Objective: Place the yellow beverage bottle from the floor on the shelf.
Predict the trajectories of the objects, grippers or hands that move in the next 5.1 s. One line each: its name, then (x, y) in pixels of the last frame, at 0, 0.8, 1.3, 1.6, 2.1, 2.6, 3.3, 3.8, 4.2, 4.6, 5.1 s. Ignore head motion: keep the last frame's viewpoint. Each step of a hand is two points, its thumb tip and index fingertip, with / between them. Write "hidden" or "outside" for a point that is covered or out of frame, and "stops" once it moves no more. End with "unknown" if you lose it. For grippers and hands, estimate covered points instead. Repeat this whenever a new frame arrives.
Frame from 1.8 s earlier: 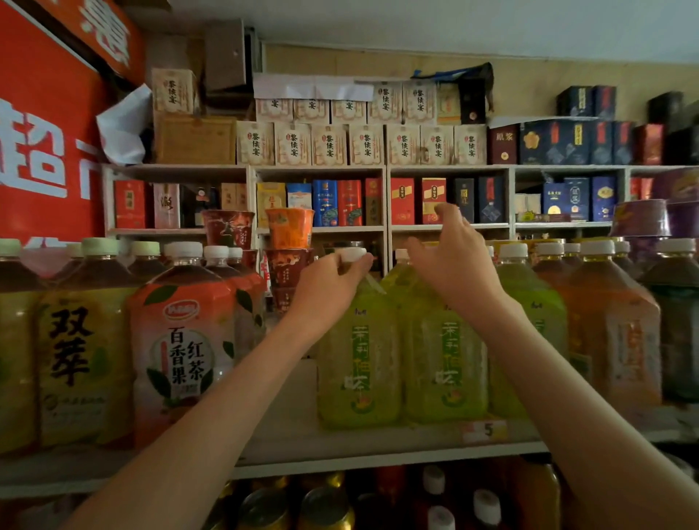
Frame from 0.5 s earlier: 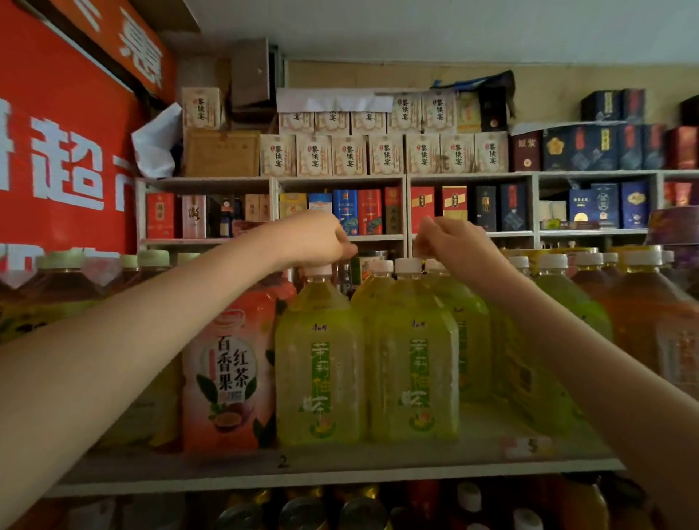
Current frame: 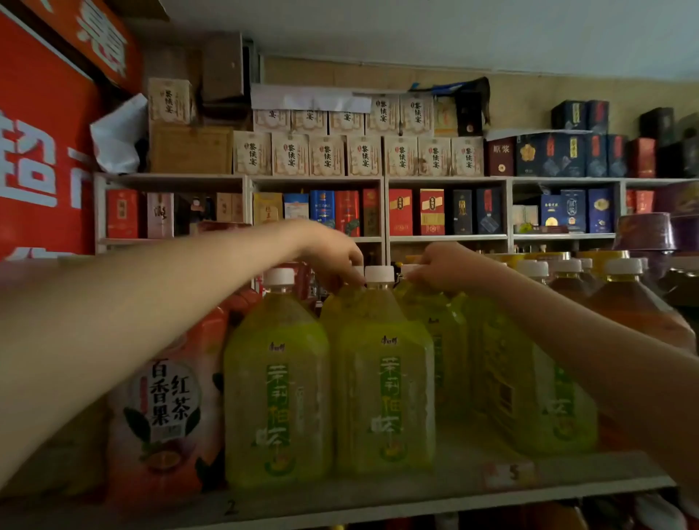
yellow-green tea bottle: (543, 377) (543, 377) (543, 377) (543, 377) (543, 377) (543, 377) (548, 360) (554, 359) (553, 365) (549, 373) (514, 376)
yellow-green tea bottle: (339, 311) (318, 308) (304, 305) stops
yellow-green tea bottle: (439, 339) (338, 320) (344, 308) (344, 308) (344, 308) (344, 308) hidden hidden hidden hidden hidden
yellow-green tea bottle: hidden hidden (332, 299) (330, 307) (312, 296) hidden hidden hidden hidden hidden hidden
yellow-green tea bottle: hidden hidden (422, 311) (419, 309) (340, 309) hidden hidden hidden hidden hidden hidden
left hand: (362, 280)/(359, 278) (288, 279)/(288, 285) (337, 281)/(367, 267) (344, 281)/(346, 278) (290, 276)/(301, 274) (359, 252)/(346, 256) (569, 383)/(487, 335) (591, 400)/(515, 362) (582, 404)/(537, 374) (586, 420)/(536, 389) (495, 332)/(469, 271)
right hand: (404, 273)/(419, 283) (340, 276)/(351, 287) (398, 278)/(407, 276) (388, 270)/(404, 273) (348, 272)/(354, 277) (372, 257)/(375, 252) (576, 393)/(587, 342) (556, 424)/(598, 354) (570, 405)/(597, 346) (516, 336)/(541, 279) (483, 360)/(505, 310)

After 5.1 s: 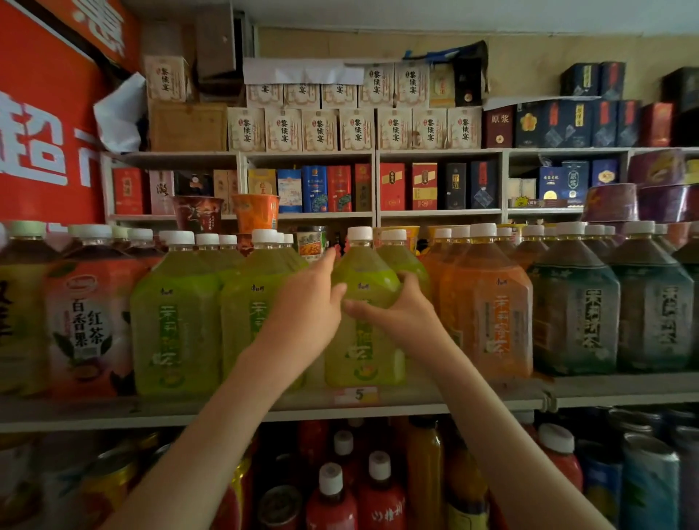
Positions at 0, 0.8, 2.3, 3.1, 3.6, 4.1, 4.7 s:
yellow-green tea bottle: (364, 317) (344, 320) (342, 312) stops
yellow-green tea bottle: (404, 273) (405, 304) (389, 274) (378, 279) (371, 286) stops
left hand: (348, 281)/(334, 231) (352, 240)/(348, 235) (345, 254)/(338, 240) (340, 253)/(339, 225) (491, 287)/(454, 234) (524, 303)/(450, 270) (498, 308)/(466, 284)
right hand: (338, 304)/(391, 268) (393, 234)/(400, 239) (367, 238)/(372, 240) (351, 228)/(348, 238) (484, 229)/(489, 197) (502, 268)/(503, 249) (510, 283)/(489, 282)

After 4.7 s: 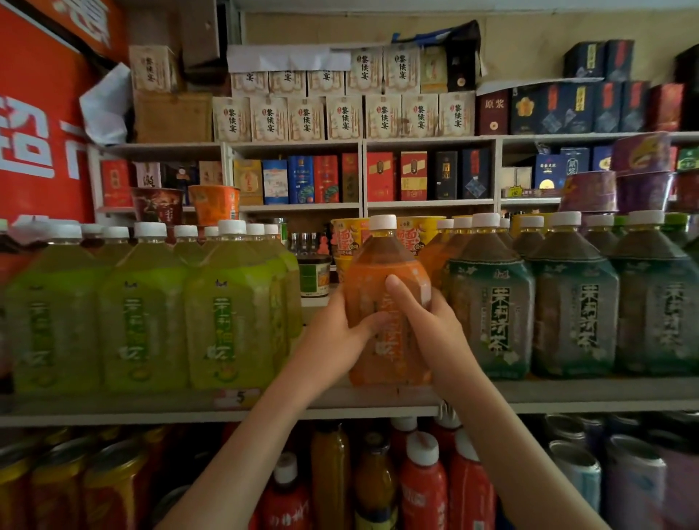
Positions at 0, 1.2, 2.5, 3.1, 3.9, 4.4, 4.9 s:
orange honey tea bottle: (386, 309) (332, 310) (315, 313) stops
orange honey tea bottle: hidden (381, 281) (382, 296) (369, 293) hidden hidden (365, 300)
left hand: (392, 308)/(374, 280) (312, 311)/(297, 240) (353, 280)/(319, 196) (350, 254)/(315, 196) (349, 251)/(314, 198) (354, 244)/(331, 181) (432, 255)/(443, 232)
right hand: (391, 281)/(402, 279) (318, 311)/(350, 303) (419, 244)/(388, 267) (380, 254)/(358, 277) (356, 256)/(333, 283) (389, 206)/(383, 210) (464, 219)/(476, 232)

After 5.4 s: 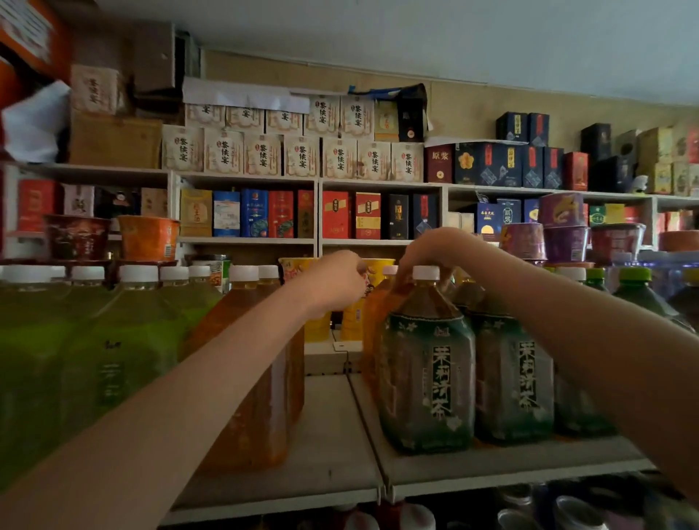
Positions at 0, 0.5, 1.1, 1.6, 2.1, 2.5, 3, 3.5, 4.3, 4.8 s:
orange honey tea bottle: (379, 328) (361, 341) (334, 368) stops
orange honey tea bottle: (369, 311) (369, 311) (369, 311) (369, 311) (391, 306) (385, 303) (320, 298) (302, 301) hidden hidden
left hand: (358, 284)/(372, 267) (329, 265)/(338, 244) (294, 354)/(290, 278) (315, 343)/(302, 273) (325, 298)/(312, 268) (317, 306)/(308, 269) (317, 308)/(302, 271) (315, 294)/(289, 239) (471, 381)/(412, 314) (479, 351)/(410, 305)
right hand: (393, 284)/(406, 275) (351, 274)/(373, 274) (313, 283)/(336, 282) (305, 262)/(337, 292) (378, 278)/(385, 270) (369, 278)/(374, 270) (318, 273)/(323, 268) (314, 256)/(318, 266) (544, 313)/(568, 274) (560, 346)/(594, 295)

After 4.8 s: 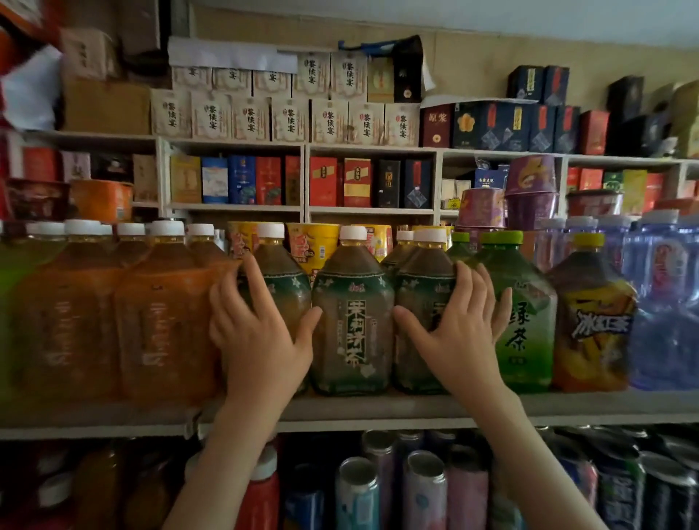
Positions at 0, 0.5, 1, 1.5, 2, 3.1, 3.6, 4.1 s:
left hand: (316, 310)/(247, 262) (410, 369)/(357, 302) (515, 414)/(479, 353) (536, 274)/(505, 211) (543, 286)/(509, 222) (567, 307)/(508, 222) (562, 301)/(511, 222) (560, 307)/(527, 245)
right hand: (394, 307)/(459, 259) (407, 315)/(458, 261) (514, 354)/(552, 302) (545, 215)/(523, 207) (484, 249)/(482, 251) (569, 241)/(565, 258) (570, 245)/(565, 256) (607, 254)/(608, 232)

